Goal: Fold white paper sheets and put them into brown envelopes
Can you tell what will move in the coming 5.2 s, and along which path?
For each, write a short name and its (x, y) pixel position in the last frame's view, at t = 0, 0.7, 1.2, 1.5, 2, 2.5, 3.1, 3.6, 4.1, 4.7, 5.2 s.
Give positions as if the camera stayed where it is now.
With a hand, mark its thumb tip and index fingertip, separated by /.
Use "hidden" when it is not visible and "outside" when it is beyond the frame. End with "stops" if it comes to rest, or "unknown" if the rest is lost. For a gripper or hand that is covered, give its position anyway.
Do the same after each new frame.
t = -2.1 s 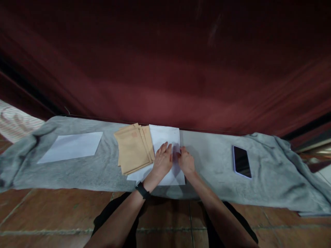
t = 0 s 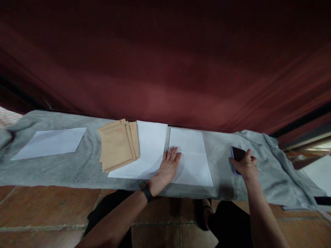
white paper sheet: (189, 154) (187, 158) (187, 153) (187, 154) (186, 155) (188, 156) (198, 134) (198, 135) (195, 146) (188, 155) (188, 155)
left hand: (171, 163)/(180, 156) (181, 166)/(190, 160) (178, 165)/(184, 157) (179, 158)/(179, 147) (183, 155)/(183, 145) (175, 152)/(172, 143) (181, 137)/(177, 138) (177, 149)/(173, 152) (174, 153)/(168, 159) (173, 162)/(171, 154) (189, 161)/(188, 149)
right hand: (230, 157)/(249, 150) (190, 160)/(188, 151) (194, 157)/(195, 147) (183, 159)/(181, 150) (193, 150)/(195, 142) (203, 150)/(203, 146) (216, 138)/(219, 130) (218, 154)/(216, 155) (215, 160)/(215, 162) (199, 158)/(196, 151) (189, 158)/(187, 149)

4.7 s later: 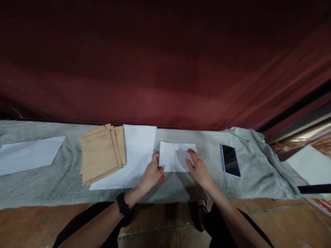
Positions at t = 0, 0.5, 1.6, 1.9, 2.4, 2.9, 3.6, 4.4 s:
white paper sheet: (178, 157) (179, 157) (178, 157) (178, 158) (178, 157) (178, 157) (183, 152) (180, 157)
left hand: (163, 166)/(161, 158) (179, 163)/(178, 151) (178, 164)/(177, 153) (172, 163)/(167, 151) (175, 158)/(176, 148) (182, 168)/(181, 156) (169, 169)/(180, 159) (163, 169)/(178, 164)
right hand: (189, 160)/(187, 153) (180, 161)/(177, 151) (180, 157)/(180, 147) (185, 156)/(188, 147) (179, 156)/(179, 147) (192, 148)/(190, 141) (198, 153)/(200, 151) (198, 167)/(189, 161)

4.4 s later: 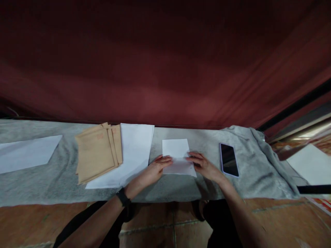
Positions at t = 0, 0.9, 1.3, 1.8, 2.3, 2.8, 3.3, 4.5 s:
white paper sheet: (177, 156) (176, 149) (175, 149) (175, 149) (175, 149) (175, 149) (183, 138) (176, 153)
left hand: (160, 169)/(175, 164) (164, 154)/(161, 142) (173, 157)/(175, 147) (173, 157)/(169, 145) (168, 157)/(165, 146) (168, 161)/(177, 155) (169, 145)/(159, 135) (174, 160)/(174, 148)
right hand: (195, 167)/(186, 160) (188, 154)/(189, 156) (174, 153)/(172, 145) (175, 155)/(176, 145) (187, 154)/(189, 145) (179, 161)/(176, 151) (185, 145)/(181, 144) (176, 158)/(177, 148)

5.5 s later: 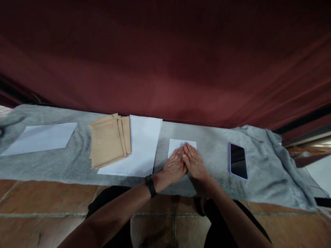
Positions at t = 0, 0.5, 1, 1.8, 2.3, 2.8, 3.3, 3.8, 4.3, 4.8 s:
brown envelope: (107, 142) (107, 142) (107, 142) (107, 142) (107, 142) (107, 142) (107, 142) (108, 130) (163, 138) (168, 138)
left hand: (187, 165)/(190, 152) (186, 159)/(181, 145) (186, 158)/(188, 147) (182, 157)/(183, 147) (184, 161)/(181, 148) (172, 162)/(171, 150) (111, 143)/(94, 139) (105, 133)/(104, 128) (160, 142)/(156, 140) (164, 139)/(160, 137)
right hand: (184, 157)/(183, 146) (188, 154)/(191, 144) (189, 163)/(189, 151) (183, 157)/(182, 146) (188, 153)/(192, 142) (195, 153)/(199, 142) (180, 159)/(184, 146) (181, 157)/(184, 146) (180, 148)/(177, 146) (183, 147)/(183, 144)

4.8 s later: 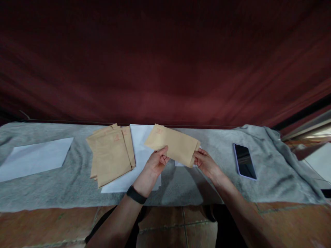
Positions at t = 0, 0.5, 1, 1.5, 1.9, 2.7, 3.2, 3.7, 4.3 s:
white paper sheet: (184, 164) (184, 164) (184, 164) (184, 164) (184, 164) (184, 164) (189, 156) (194, 148) (202, 152)
brown envelope: (173, 145) (182, 148) (181, 159) (181, 157) (181, 156) (172, 152) (159, 157) (158, 157) (159, 147)
left hand: (169, 147)/(165, 145) (193, 171)/(194, 146) (189, 176)/(192, 146) (186, 169)/(193, 147) (187, 168)/(193, 146) (173, 161)/(178, 139) (157, 167)/(161, 143) (157, 168)/(161, 143) (160, 155)/(164, 135)
right hand: (191, 154)/(189, 151) (202, 150)/(199, 148) (199, 158)/(196, 156) (199, 154)/(198, 152) (206, 149)/(200, 152) (210, 145)/(204, 146) (188, 154)/(187, 144) (199, 148)/(199, 151) (208, 147)/(204, 147)

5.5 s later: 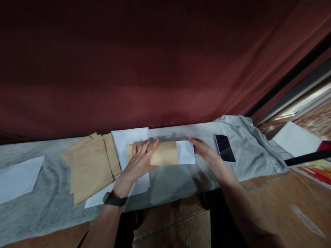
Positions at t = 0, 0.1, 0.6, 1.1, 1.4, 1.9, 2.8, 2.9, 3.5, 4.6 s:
brown envelope: (153, 154) (150, 152) (155, 152) (156, 152) (156, 152) (163, 143) (165, 144) (166, 144) (170, 145) (171, 150)
left hand: (156, 164)/(158, 141) (154, 162)/(154, 139) (160, 163)/(158, 139) (161, 164)/(160, 139) (161, 164)/(160, 139) (162, 157)/(159, 138) (164, 157)/(156, 140) (164, 157)/(157, 140) (163, 156)/(163, 142) (186, 180)/(183, 166)
right hand: (187, 141)/(187, 144) (189, 144)/(188, 146) (181, 147)/(183, 152) unknown

